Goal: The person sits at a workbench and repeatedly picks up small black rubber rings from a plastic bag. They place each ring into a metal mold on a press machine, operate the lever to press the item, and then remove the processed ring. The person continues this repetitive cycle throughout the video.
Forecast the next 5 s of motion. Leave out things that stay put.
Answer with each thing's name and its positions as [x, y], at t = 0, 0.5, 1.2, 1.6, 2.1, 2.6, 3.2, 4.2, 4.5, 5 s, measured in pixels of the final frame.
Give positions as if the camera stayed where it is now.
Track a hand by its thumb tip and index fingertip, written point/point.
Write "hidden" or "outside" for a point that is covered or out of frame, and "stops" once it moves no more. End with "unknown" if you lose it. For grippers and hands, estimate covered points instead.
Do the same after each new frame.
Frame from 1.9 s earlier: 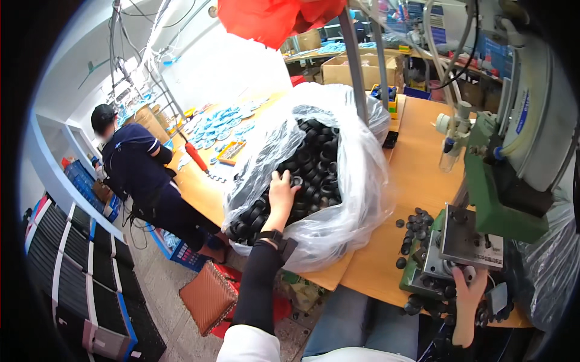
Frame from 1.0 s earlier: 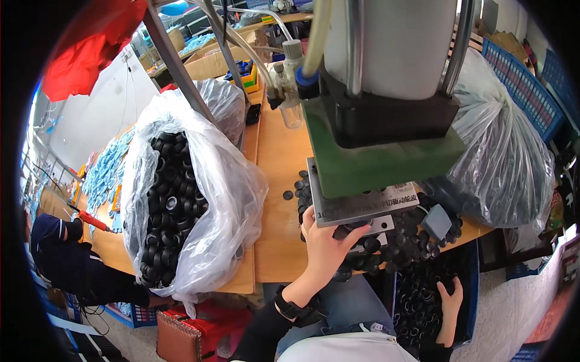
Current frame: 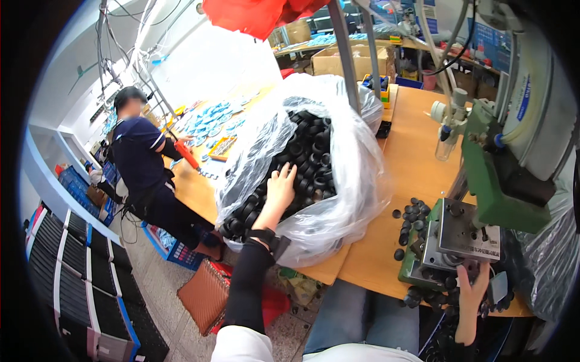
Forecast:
black rubber ring: [456, 259] [467, 267] hidden hidden hidden hidden hidden hidden hidden hidden
black rubber ring: hidden [326, 182] [447, 260] [456, 260] [464, 261] [462, 265] hidden hidden hidden hidden
black rubber ring: hidden hidden hidden hidden [313, 196] [385, 228] [447, 262] [463, 261] [460, 266] [490, 323]
black rubber ring: hidden hidden hidden hidden hidden hidden hidden hidden [345, 190] [438, 258]
left hand: [288, 186]/[294, 171] [331, 197]/[322, 175] [453, 266]/[449, 256] [420, 258]/[412, 228] [316, 204]/[315, 190] [393, 239]/[392, 208] [455, 269]/[452, 255] [303, 193]/[306, 178] [340, 202]/[334, 180] [430, 266]/[429, 265]
right hand: [461, 271]/[476, 255] [451, 271]/[474, 255] [480, 325]/[502, 313] [484, 294]/[495, 286] [460, 267]/[475, 247] [449, 269]/[464, 256] [486, 312]/[505, 301] [451, 256]/[463, 239] [446, 265]/[464, 252] [482, 320]/[498, 312]

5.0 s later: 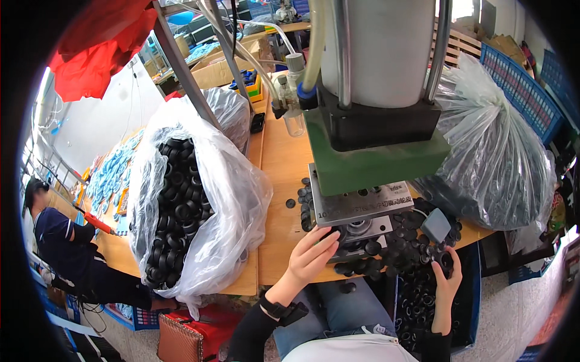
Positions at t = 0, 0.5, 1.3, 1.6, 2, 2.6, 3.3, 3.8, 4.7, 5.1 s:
black rubber ring: [331, 236] [355, 226] [352, 228] [352, 228] [373, 224] [445, 268] hidden hidden hidden hidden
black rubber ring: hidden hidden hidden hidden [184, 206] [335, 233] [353, 224] [364, 227] [450, 273] [438, 302]
black rubber ring: hidden hidden hidden hidden hidden hidden hidden [187, 211] [270, 225] [339, 233]
left hand: [335, 243]/[333, 243] [356, 231]/[346, 220] [359, 238]/[337, 217] [228, 233]/[219, 227] [189, 214]/[179, 198] [349, 237]/[339, 218] [364, 237]/[349, 218] [194, 213]/[184, 202] [280, 227]/[268, 213] [342, 235]/[340, 223]
right hand: [435, 263]/[449, 248] [435, 296]/[453, 285] [417, 226]/[424, 212] [408, 227]/[417, 206] [363, 229]/[370, 212] [436, 272]/[451, 258] [419, 230]/[429, 214] [367, 237]/[375, 213] [443, 274]/[457, 264] [431, 301]/[445, 295]

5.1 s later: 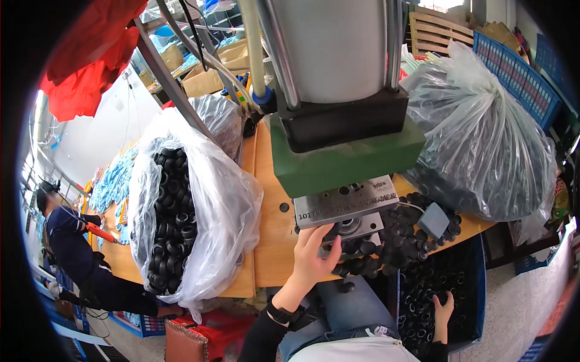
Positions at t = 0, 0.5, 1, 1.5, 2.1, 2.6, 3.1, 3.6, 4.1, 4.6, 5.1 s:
black rubber ring: [327, 233] [337, 229] [342, 226] [359, 223] [399, 235] hidden hidden hidden hidden hidden hidden
black rubber ring: hidden hidden hidden [194, 227] [280, 230] [334, 231] [343, 224] [357, 226] [357, 229] [452, 264] hidden
black rubber ring: hidden hidden hidden hidden hidden hidden hidden hidden [184, 208] [320, 233] [343, 224]
left hand: [333, 235]/[329, 223] [353, 228]/[338, 213] [307, 244]/[288, 227] [202, 228]/[191, 225] [289, 246]/[274, 215] [354, 226]/[345, 218] [333, 256]/[312, 225] [195, 225]/[182, 215] [176, 207]/[182, 200] [331, 236]/[324, 213] [351, 231]/[343, 218]
right hand: [434, 297]/[448, 290] [437, 260]/[451, 246] [432, 224]/[437, 213] [356, 227]/[365, 202] [396, 240]/[409, 219] [440, 280]/[457, 266] [422, 225]/[431, 209] [358, 227]/[366, 207] [351, 231]/[361, 210] [446, 267]/[458, 254] [432, 232]/[442, 214]

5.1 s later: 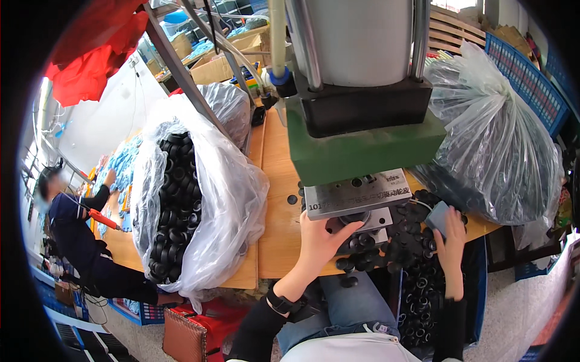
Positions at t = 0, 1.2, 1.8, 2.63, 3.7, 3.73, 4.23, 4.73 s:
black rubber ring: [352, 218] [370, 222] [455, 275] hidden hidden hidden hidden hidden
black rubber ring: hidden [181, 205] [347, 224] [370, 216] [459, 251] [463, 255] hidden hidden
left hand: [359, 225]/[352, 212] [184, 210]/[173, 195] [361, 223]/[351, 211] [196, 222]/[191, 215] [358, 223]/[350, 209] [359, 224]/[351, 210] [349, 237]/[334, 212] [200, 221]/[190, 218]
right hand: [439, 230]/[449, 213] [353, 226]/[366, 202] [450, 275]/[467, 262] [415, 235]/[420, 211] [450, 253]/[463, 242] [451, 259]/[465, 247] [434, 225]/[440, 207] [408, 228]/[409, 212]

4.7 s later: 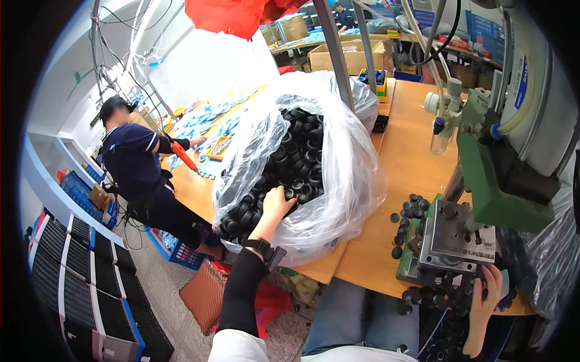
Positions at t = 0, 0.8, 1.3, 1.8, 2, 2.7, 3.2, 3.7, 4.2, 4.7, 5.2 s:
black rubber ring: [452, 260] [479, 273] [478, 357] hidden hidden hidden hidden hidden hidden hidden hidden
black rubber ring: [287, 195] [296, 181] [437, 257] [435, 261] [439, 261] [462, 265] [456, 262] [495, 326] hidden hidden hidden
black rubber ring: hidden hidden hidden hidden hidden [280, 193] [287, 182] [428, 250] [445, 259] [450, 256] [463, 259]
left hand: [294, 197]/[284, 191] [306, 184]/[297, 174] [444, 266]/[443, 246] [445, 265]/[443, 254] [446, 265]/[444, 253] [287, 196]/[281, 184] [294, 192]/[290, 171] [425, 263]/[426, 233] [455, 262]/[450, 247] [436, 286]/[437, 245] [311, 182]/[303, 171]
right hand: [478, 282]/[485, 268] [462, 279]/[482, 261] [478, 350]/[484, 350] [467, 336]/[486, 330] [493, 302]/[509, 289] [464, 271]/[479, 253] [445, 256]/[463, 242] [492, 323]/[501, 317] [464, 352]/[481, 351] [487, 284]/[499, 272] [456, 257]/[468, 241]

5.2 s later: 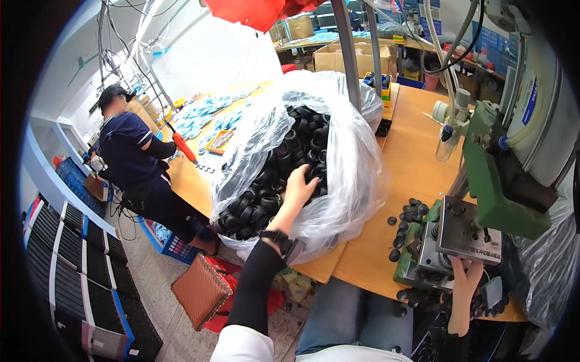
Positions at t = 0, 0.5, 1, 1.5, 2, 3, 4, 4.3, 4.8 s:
black rubber ring: [463, 263] [474, 282] hidden hidden hidden hidden hidden hidden hidden
black rubber ring: [310, 176] [337, 181] [448, 260] [455, 261] [461, 263] [480, 346] hidden hidden hidden
black rubber ring: hidden hidden hidden hidden hidden [425, 254] [430, 263] [437, 260] [456, 264]
left hand: [316, 180]/[308, 169] [345, 194]/[333, 176] [456, 265]/[450, 249] [401, 247]/[394, 230] [325, 177]/[326, 165] [422, 263]/[438, 256] [458, 265]/[452, 252] [452, 266]/[447, 250] [321, 197]/[314, 187]
right hand: [455, 262]/[467, 247] [461, 286]/[479, 274] [463, 353]/[481, 351] [486, 295]/[496, 286] [457, 270]/[470, 251] [472, 344]/[483, 343] [476, 330]/[491, 326] [481, 287]/[491, 278] [474, 282]/[490, 265]

